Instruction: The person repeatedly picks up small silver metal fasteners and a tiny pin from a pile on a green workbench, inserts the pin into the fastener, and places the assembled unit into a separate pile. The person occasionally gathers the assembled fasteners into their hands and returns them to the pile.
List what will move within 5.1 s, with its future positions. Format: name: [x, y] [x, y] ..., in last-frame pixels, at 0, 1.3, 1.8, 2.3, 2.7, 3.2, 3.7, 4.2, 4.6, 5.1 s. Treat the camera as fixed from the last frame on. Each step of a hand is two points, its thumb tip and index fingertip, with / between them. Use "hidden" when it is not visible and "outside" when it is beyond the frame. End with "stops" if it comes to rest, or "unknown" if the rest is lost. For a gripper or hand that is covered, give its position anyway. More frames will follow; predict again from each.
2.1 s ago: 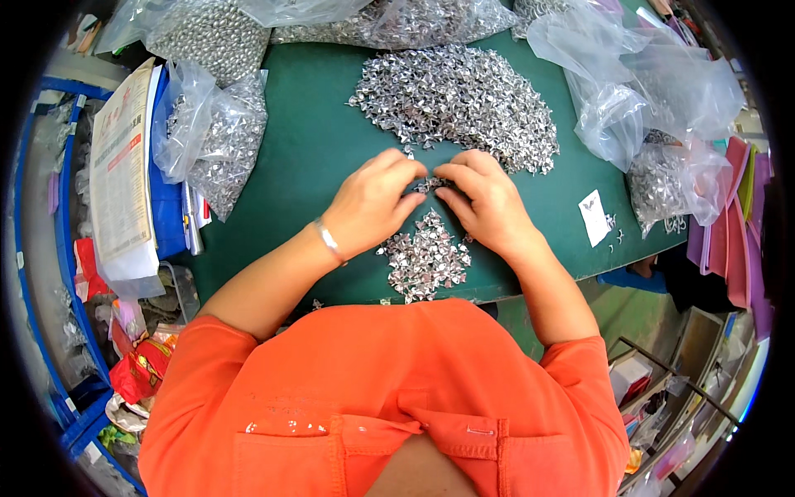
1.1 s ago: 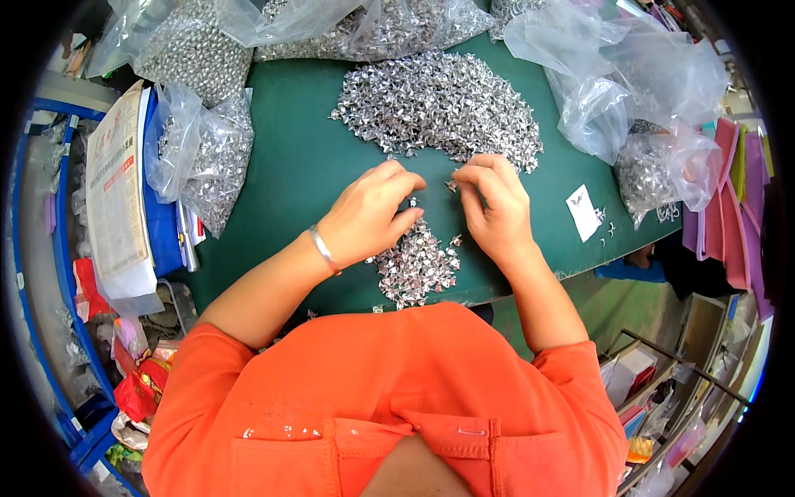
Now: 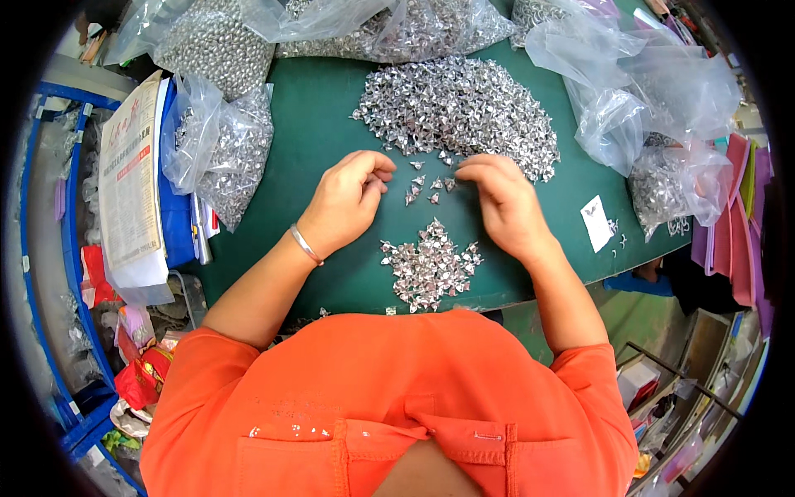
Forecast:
left hand: [382, 185]/[392, 169] [406, 179]/[406, 171] [401, 238]/[402, 231] [412, 181]/[412, 175] [435, 190]/[436, 176] [433, 188]/[438, 177] [425, 223]/[426, 214] [438, 167]/[441, 160] [437, 217]/[441, 207] [405, 157]/[411, 134]
right hand: [479, 189]/[461, 176] [446, 216]/[443, 208] [453, 213]/[450, 208] [486, 209]/[481, 201] [456, 197]/[454, 184] [474, 197]/[474, 186] [457, 189]/[448, 177] [450, 189]/[457, 182] [462, 175]/[460, 166] [455, 191]/[452, 182]

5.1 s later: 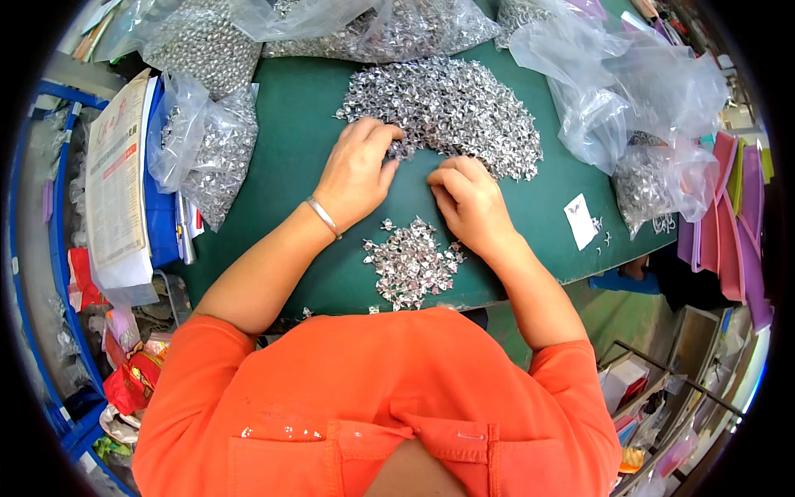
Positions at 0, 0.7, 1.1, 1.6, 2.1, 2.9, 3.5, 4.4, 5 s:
left hand: [389, 156]/[395, 133] [379, 181]/[383, 165] [380, 193]/[382, 176] [387, 185]/[391, 177] [384, 184]/[386, 178] [381, 235]/[379, 228] [375, 172]/[377, 157] [403, 183]/[403, 173] [370, 204]/[385, 197]
right hand: [438, 191]/[436, 181] [432, 185]/[425, 167] [430, 188]/[431, 175] [452, 203]/[453, 193] [424, 193]/[421, 184] [419, 219]/[400, 211] [431, 175]/[420, 163] [436, 174]/[428, 164] [443, 203]/[438, 192]

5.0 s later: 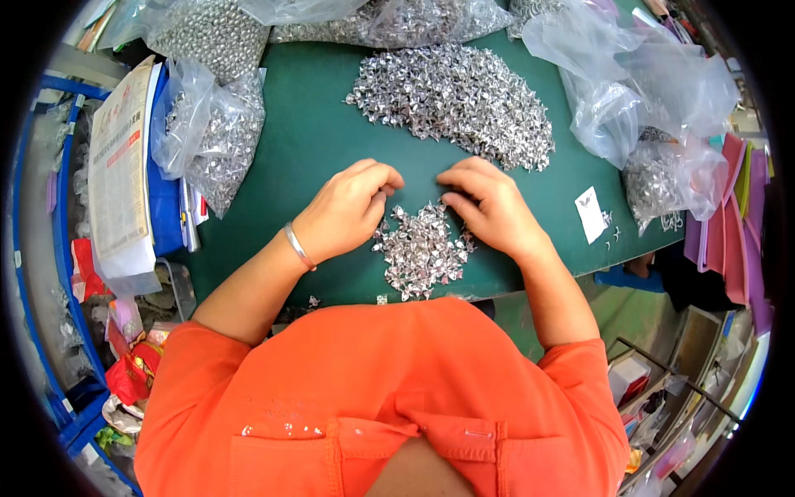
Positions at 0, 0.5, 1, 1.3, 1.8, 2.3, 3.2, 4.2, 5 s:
handful of assembled silver fasteners: [422, 251] [422, 251] [405, 226] [436, 216] [422, 190] [434, 193] [396, 209] [371, 179] hidden
small bunch of silver fasteners: hidden hidden hidden [413, 250] [413, 250] [413, 250] [413, 250] [413, 250] [402, 236]
left hand: [379, 190]/[395, 183] [393, 247]/[396, 199] [391, 245]/[395, 189] [358, 196]/[370, 179] [385, 171]/[421, 155] [382, 173]/[409, 157] [380, 171]/[405, 155] [350, 141]/[366, 129] outside
right hand: [454, 191]/[449, 180] [487, 231]/[483, 214] [394, 262]/[390, 204] [413, 216]/[418, 195] [441, 174]/[455, 146] [434, 180]/[480, 152] [430, 197]/[469, 165] [441, 224]/[443, 187] [400, 289]/[407, 191]

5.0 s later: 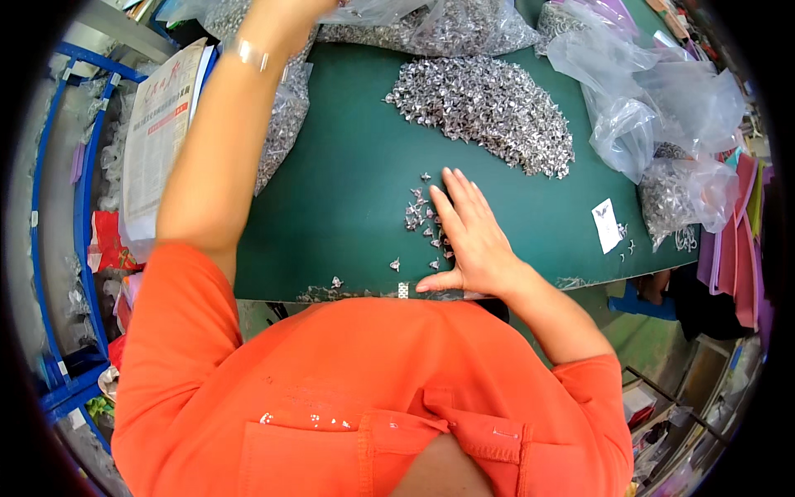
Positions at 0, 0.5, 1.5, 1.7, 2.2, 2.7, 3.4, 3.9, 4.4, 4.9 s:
left hand: outside [354, 207]/[371, 208] outside [329, 33]/[328, 26] [339, 117]/[340, 102] [364, 76]/[365, 65] [413, 150]/[415, 137] [418, 220]/[436, 203] [431, 218]/[436, 206] [412, 249]/[415, 241]
right hand: [418, 283]/[431, 187] [380, 213]/[384, 207] [459, 106]/[454, 97] outside [417, 169]/[404, 138] [462, 228]/[461, 188] [457, 191]/[443, 164] [483, 238]/[476, 221] [463, 237]/[471, 225] [466, 262]/[467, 256]

